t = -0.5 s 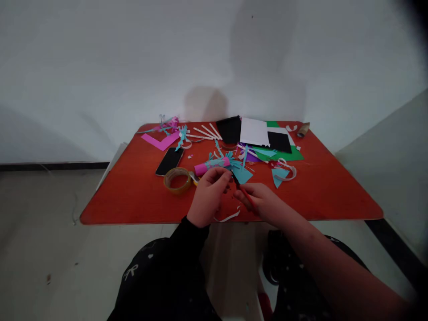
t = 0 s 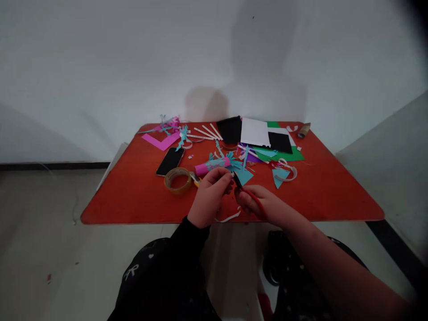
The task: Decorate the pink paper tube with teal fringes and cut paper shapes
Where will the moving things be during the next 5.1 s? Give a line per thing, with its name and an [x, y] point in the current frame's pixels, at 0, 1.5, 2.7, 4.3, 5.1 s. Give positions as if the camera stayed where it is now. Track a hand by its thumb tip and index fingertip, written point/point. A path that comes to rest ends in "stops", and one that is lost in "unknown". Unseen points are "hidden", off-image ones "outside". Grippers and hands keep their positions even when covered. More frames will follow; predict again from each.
red-handled scissors: [244, 192] [248, 191] [248, 197] hidden [306, 185]
tiny white paper piece: [232, 176] hidden [227, 168] hidden [261, 195]
left hand: [234, 175]/[229, 177] [171, 149]/[167, 147] [225, 176]/[227, 169] [234, 182]/[237, 176] [259, 200]/[259, 198]
right hand: [235, 194]/[244, 207] [236, 194]/[250, 201] [242, 196]/[249, 214] unknown

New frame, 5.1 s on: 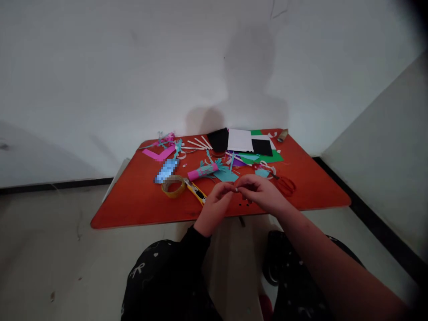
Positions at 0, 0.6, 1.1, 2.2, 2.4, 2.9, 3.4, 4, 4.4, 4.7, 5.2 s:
small white paper circle: [244, 198] [244, 198] [244, 198] hidden hidden hidden [245, 196] [249, 188] stops
left hand: [235, 194]/[235, 192] [234, 195]/[238, 193] [242, 199]/[249, 196] [244, 200]/[249, 199] [245, 204]/[250, 201] [246, 204]/[249, 202] [247, 197]/[247, 195] [249, 189]/[250, 193] stops
right hand: [237, 190]/[237, 190] [253, 194]/[256, 194] [249, 196]/[248, 195] [257, 198]/[258, 201] [257, 199]/[257, 201] [256, 199]/[256, 202] [254, 193]/[256, 195] [251, 188]/[253, 190] stops

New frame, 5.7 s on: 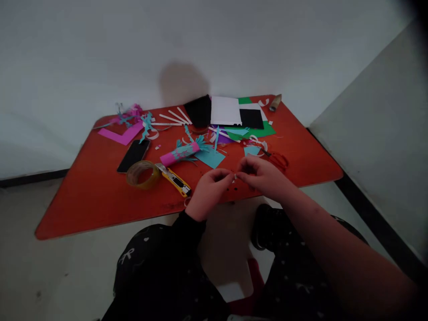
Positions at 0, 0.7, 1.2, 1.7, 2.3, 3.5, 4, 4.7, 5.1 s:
small white paper circle: [235, 177] [226, 172] [219, 174] [220, 177] [220, 176] [225, 174] [223, 164] [220, 163] [219, 163]
left hand: [237, 174]/[234, 180] [228, 172]/[226, 176] [220, 173]/[218, 178] [220, 175]/[218, 181] [221, 174]/[218, 180] [225, 174]/[223, 180] [220, 165]/[220, 171] stops
right hand: [237, 175]/[240, 176] [230, 173]/[229, 176] [241, 168]/[242, 171] [249, 171]/[244, 171] [252, 176]/[248, 176] [240, 178]/[239, 177] [229, 163]/[232, 165] [222, 161]/[225, 159] [221, 162]/[230, 150]

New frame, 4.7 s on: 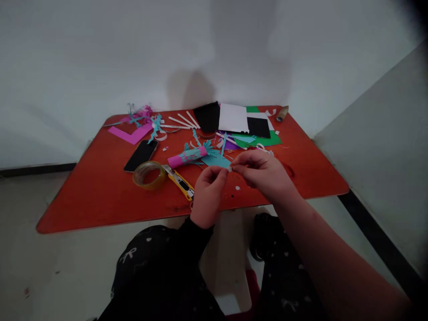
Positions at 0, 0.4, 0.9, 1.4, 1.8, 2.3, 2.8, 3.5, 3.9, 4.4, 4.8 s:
small white paper circle: [230, 169] [229, 169] [229, 170] [229, 170] [229, 169] [232, 165] [235, 182] stops
left hand: [226, 169]/[226, 175] [229, 170]/[227, 175] [231, 171]/[228, 176] [230, 171]/[229, 174] [230, 170]/[227, 174] [218, 165]/[224, 164] [211, 166]/[217, 162] [216, 167]/[223, 165] [225, 172]/[227, 169] [238, 174]/[235, 177] [240, 175]/[236, 179]
right hand: [232, 167]/[235, 166] [231, 168]/[240, 157] [231, 169]/[241, 158] [229, 168]/[240, 161] [230, 169]/[233, 171] [232, 166]/[235, 167] [245, 170]/[239, 170] [238, 170]/[233, 173] [238, 171]/[238, 171] [245, 178]/[238, 174] [258, 167]/[253, 166]

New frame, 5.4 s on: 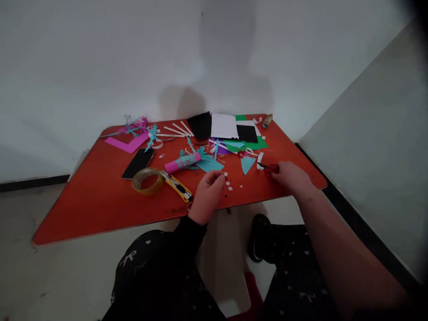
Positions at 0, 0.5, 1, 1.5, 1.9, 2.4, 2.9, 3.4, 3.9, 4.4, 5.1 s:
red-handled scissors: [272, 168] [242, 184] [229, 189] [231, 190] [230, 189] [232, 190] [233, 188] [237, 192] [238, 195] [256, 178] [258, 177]
tiny white paper piece: [226, 174] [220, 174] [218, 176] [220, 179] [219, 179] [220, 179] [219, 179] [224, 182] [218, 174] [222, 175] [228, 177]
left hand: [226, 175]/[225, 177] [222, 175]/[219, 178] [220, 176]/[217, 179] [220, 178]/[219, 183] [220, 178]/[218, 182] [220, 178]/[219, 182] [220, 177]/[218, 180] [224, 178]/[220, 173] [217, 175]/[213, 168] [219, 178]/[220, 172] [225, 181]/[228, 179]
right hand: [272, 172]/[277, 172] [235, 187]/[239, 189] [222, 194]/[227, 200] [224, 196]/[231, 202] [225, 197]/[238, 202] [225, 196]/[238, 202] [230, 188]/[240, 203] [234, 194]/[242, 212] [234, 203]/[238, 206] [257, 183]/[261, 182] [230, 177]/[232, 178]

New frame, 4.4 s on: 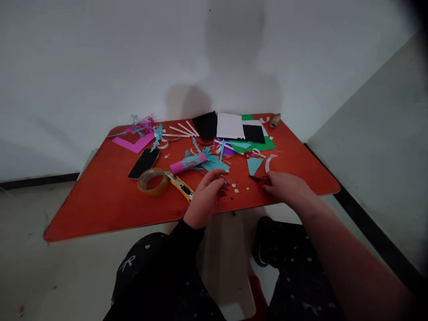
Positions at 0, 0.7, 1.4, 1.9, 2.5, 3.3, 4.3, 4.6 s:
left hand: [225, 180]/[226, 174] [231, 184]/[235, 181] [220, 177]/[217, 182] [214, 176]/[210, 181] [213, 177]/[211, 181] [228, 181]/[226, 185] stops
right hand: [264, 185]/[268, 184] [236, 179]/[239, 181] [237, 184]/[236, 179] [238, 190]/[231, 185] [241, 188]/[238, 182] [236, 178]/[237, 172] [229, 182]/[232, 186] [230, 184]/[233, 186]

